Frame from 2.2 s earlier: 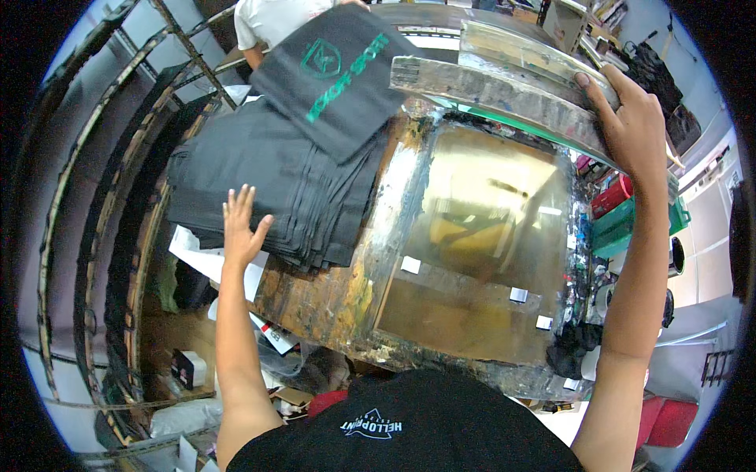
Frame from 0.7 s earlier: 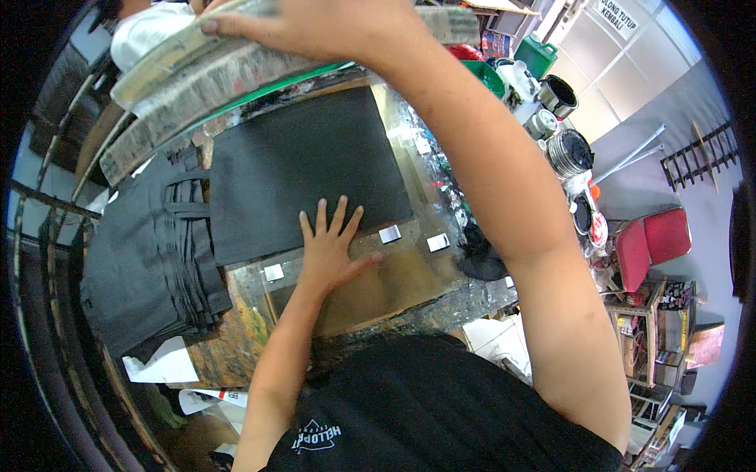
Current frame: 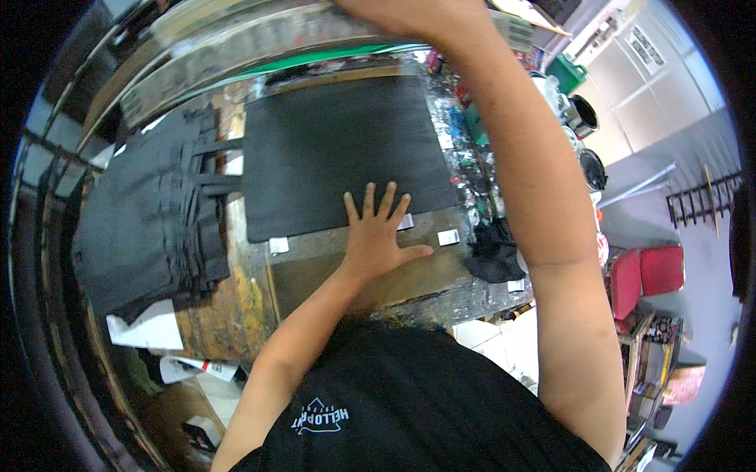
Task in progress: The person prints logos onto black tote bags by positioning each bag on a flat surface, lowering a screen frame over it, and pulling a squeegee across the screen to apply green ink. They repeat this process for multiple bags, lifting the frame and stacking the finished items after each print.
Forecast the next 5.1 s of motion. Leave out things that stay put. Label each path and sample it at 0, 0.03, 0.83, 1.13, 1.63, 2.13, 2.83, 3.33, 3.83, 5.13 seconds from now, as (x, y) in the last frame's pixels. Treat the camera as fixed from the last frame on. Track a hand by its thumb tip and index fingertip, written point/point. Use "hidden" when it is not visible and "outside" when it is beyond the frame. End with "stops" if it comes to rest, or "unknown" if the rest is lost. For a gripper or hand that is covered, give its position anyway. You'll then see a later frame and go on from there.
wooden screen printing frame with green ink: (313, 38) (314, 39) (342, 150) stops
wooden squeegee: (278, 7) (275, 12) (343, 169) (342, 203) (327, 87) (321, 63) (333, 67) (335, 106) (350, 210) (343, 226)
left hand: (428, 250)/(402, 194) (427, 249)/(400, 193) (296, 257)/(247, 229) (298, 263)/(247, 234) (300, 274)/(249, 241) (288, 247)/(239, 207) (315, 74)/(286, 72) (315, 117)/(282, 114) (327, 223)/(290, 219) (284, 273)/(246, 240)
right hand: outside outside (392, 177)/(382, 145) (392, 206)/(380, 174) (364, 93)/(352, 66) (352, 68)/(341, 45) (372, 72)/(368, 57) (380, 110)/(378, 93) (410, 211)/(401, 191) (381, 239)/(358, 216)

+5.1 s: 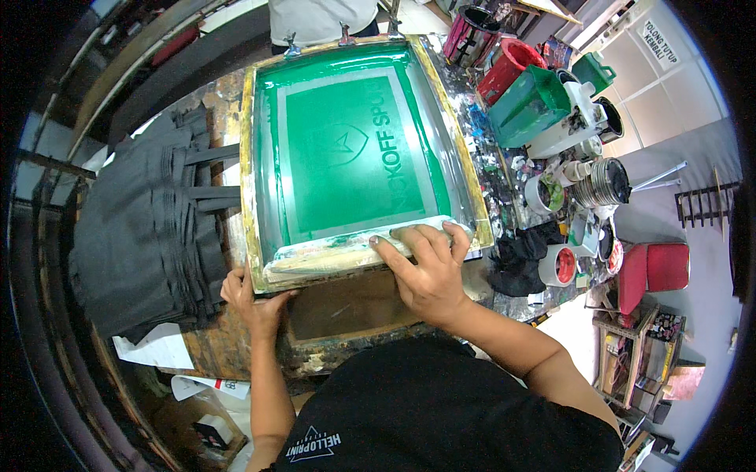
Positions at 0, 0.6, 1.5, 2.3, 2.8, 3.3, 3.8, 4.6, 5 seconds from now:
wooden screen printing frame with green ink: (354, 156) (345, 144) (327, 49) (319, 42) (327, 40) (329, 42) (316, 48) (307, 40) (316, 23)
wooden squeegee: (360, 251) (304, 94) outside outside outside outside outside outside outside
black tote bag: hidden (365, 240) (359, 151) (160, 207) hidden hidden hidden hidden hidden
black tote bag: (130, 230) (130, 230) (130, 230) (130, 230) (130, 230) (130, 230) (118, 232) (317, 158) (353, 156)
left hand: (294, 290)/(250, 259) (197, 209)/(154, 185) (262, 218)/(246, 206) (95, 235)/(83, 234) (160, 279)/(136, 268) (168, 281)/(139, 266) (128, 276)/(128, 269) (382, 240)/(360, 193) (402, 274)/(382, 212)
right hand: (402, 263)/(377, 240) (334, 103)/(366, 38) outside outside outside outside outside outside outside

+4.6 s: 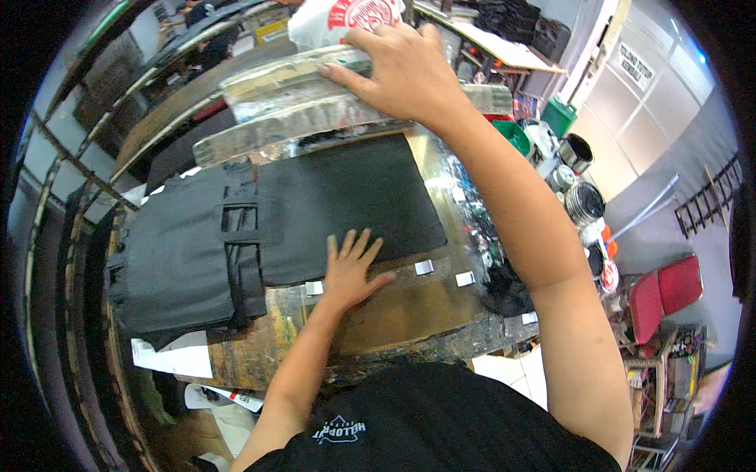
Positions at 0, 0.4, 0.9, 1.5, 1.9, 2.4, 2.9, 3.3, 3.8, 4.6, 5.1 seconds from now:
wooden screen printing frame with green ink: (343, 116) (347, 104) (351, 108) (360, 184) (369, 201) stops
wooden squeegee: (313, 76) (326, 70) (327, 77) (341, 151) (370, 227) (367, 245) (353, 146) (352, 130) (355, 132) (360, 135) (366, 191)
black tote bag: (345, 206) (375, 203) (374, 209) (368, 249) stops
left hand: (394, 273)/(377, 237) (410, 302)/(395, 251) (418, 309)/(401, 257) (290, 228)/(271, 205) (329, 296)/(287, 269) (332, 302)/(286, 273) (333, 313)/(285, 283) (331, 315)/(290, 285) (318, 224)/(289, 195) (342, 144)/(316, 139) (345, 201)/(317, 196)
right hand: (331, 71)/(356, 38) (327, 53)/(355, 35) (328, 55)/(357, 28) (364, 155)/(379, 114) (403, 237)/(394, 204) (402, 254)/(393, 225) (381, 156)/(372, 130) (372, 138)/(362, 111) (377, 129)/(368, 118) (398, 139)/(392, 123) (415, 191)/(408, 177)

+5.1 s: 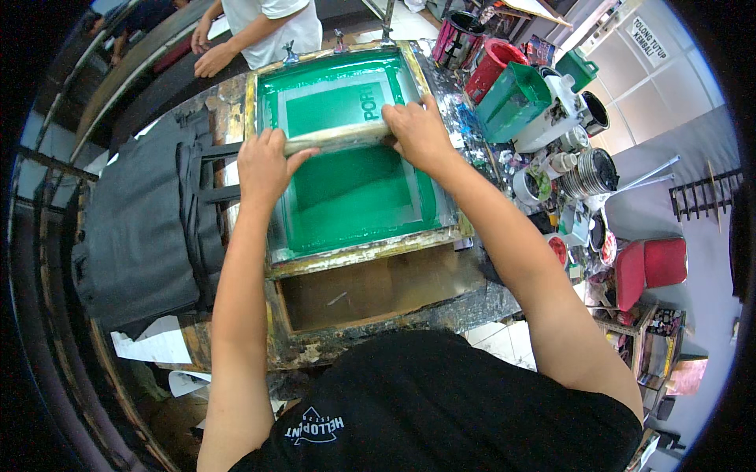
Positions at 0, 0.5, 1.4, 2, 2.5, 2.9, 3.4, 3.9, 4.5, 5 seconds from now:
wooden screen printing frame with green ink: (352, 159) (352, 159) (347, 159) (343, 144) (316, 47) (312, 39) (316, 44) (314, 39) (304, 33) (313, 40)
wooden squeegee: (338, 138) (356, 227) (361, 246) (319, 135) outside outside outside outside outside outside
black tote bag: (345, 231) (345, 231) (345, 231) (345, 231) (345, 231) (359, 152) (244, 211) (157, 209) hidden hidden
left hand: (313, 152)/(278, 149) (330, 245)/(292, 243) (291, 285)/(255, 260) (217, 215)/(179, 195) (275, 236)/(235, 231) (271, 231)/(244, 211) (154, 178)/(127, 159) (105, 229)/(89, 236) (192, 281)/(155, 258) (154, 284)/(147, 272)
right hand: (397, 136)/(389, 119) (421, 215)/(413, 203) (408, 257)/(381, 237) (384, 141)/(379, 90) outside outside outside outside outside outside

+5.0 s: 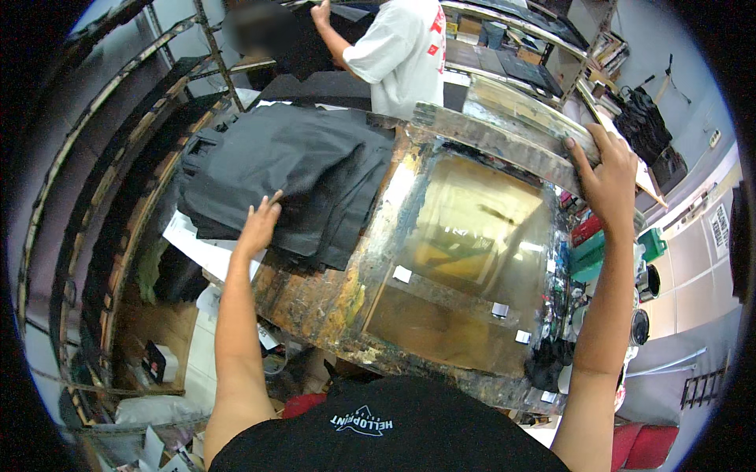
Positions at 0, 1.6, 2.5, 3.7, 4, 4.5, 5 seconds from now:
wooden screen printing frame with green ink: (520, 149) (541, 162) (499, 221) (487, 234) stops
wooden squeegee: (537, 116) (534, 124) (487, 234) (484, 188) (482, 159) (486, 162) (492, 163)
black tote bag: (274, 175) (481, 236) hidden hidden hidden hidden hidden
left hand: (267, 213)/(264, 201) (494, 300)/(501, 268) (415, 262)/(396, 224) (396, 303)/(370, 255) (390, 306)/(370, 258) (424, 239)/(410, 194) (476, 162)/(459, 147)
right hand: (569, 138)/(585, 120) (568, 126)/(581, 123) (515, 255)/(529, 225) (504, 203)/(504, 184) (496, 175)/(500, 152) (505, 167)/(505, 156) (515, 182)/(516, 165)

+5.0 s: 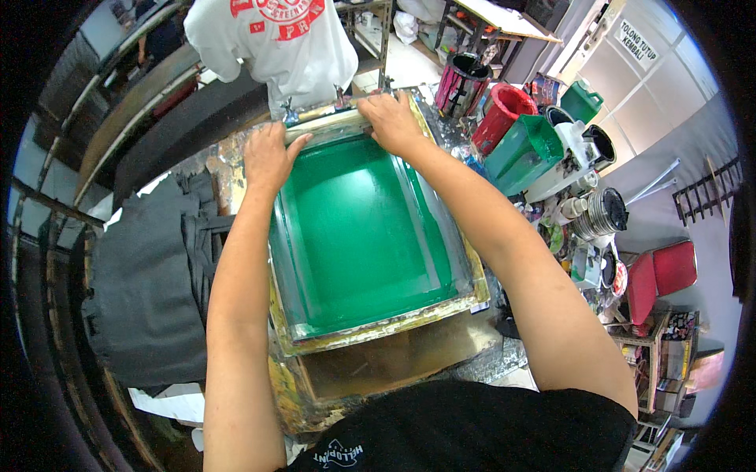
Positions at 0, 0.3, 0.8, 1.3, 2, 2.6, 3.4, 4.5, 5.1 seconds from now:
wooden screen printing frame with green ink: (364, 227) (364, 227) (364, 227) (364, 227) (363, 226) (363, 227) (328, 118) (331, 108) (322, 94)
wooden squeegee: (328, 123) (329, 135) (354, 216) (375, 297) (377, 314) (345, 244) (275, 79) (283, 52) (291, 42)
black tote bag: hidden hidden hidden hidden hidden (367, 338) (372, 225) (186, 246) (46, 199)
left hand: (308, 136)/(280, 133) (311, 146)/(281, 145) (332, 230)/(298, 228) (356, 316)/(321, 307) (310, 349)/(273, 326) (241, 316)/(197, 288) (288, 296)/(264, 288) (144, 317)/(129, 311) (197, 338)/(174, 322)
right hand: (372, 123)/(360, 104) (377, 125)/(364, 113) (411, 204)/(399, 191) (434, 282)/(426, 275) (426, 316)/(413, 297) (407, 245)/(429, 196) (336, 32)/(423, 40) (372, 33)/outside (375, 30)/(419, 2)

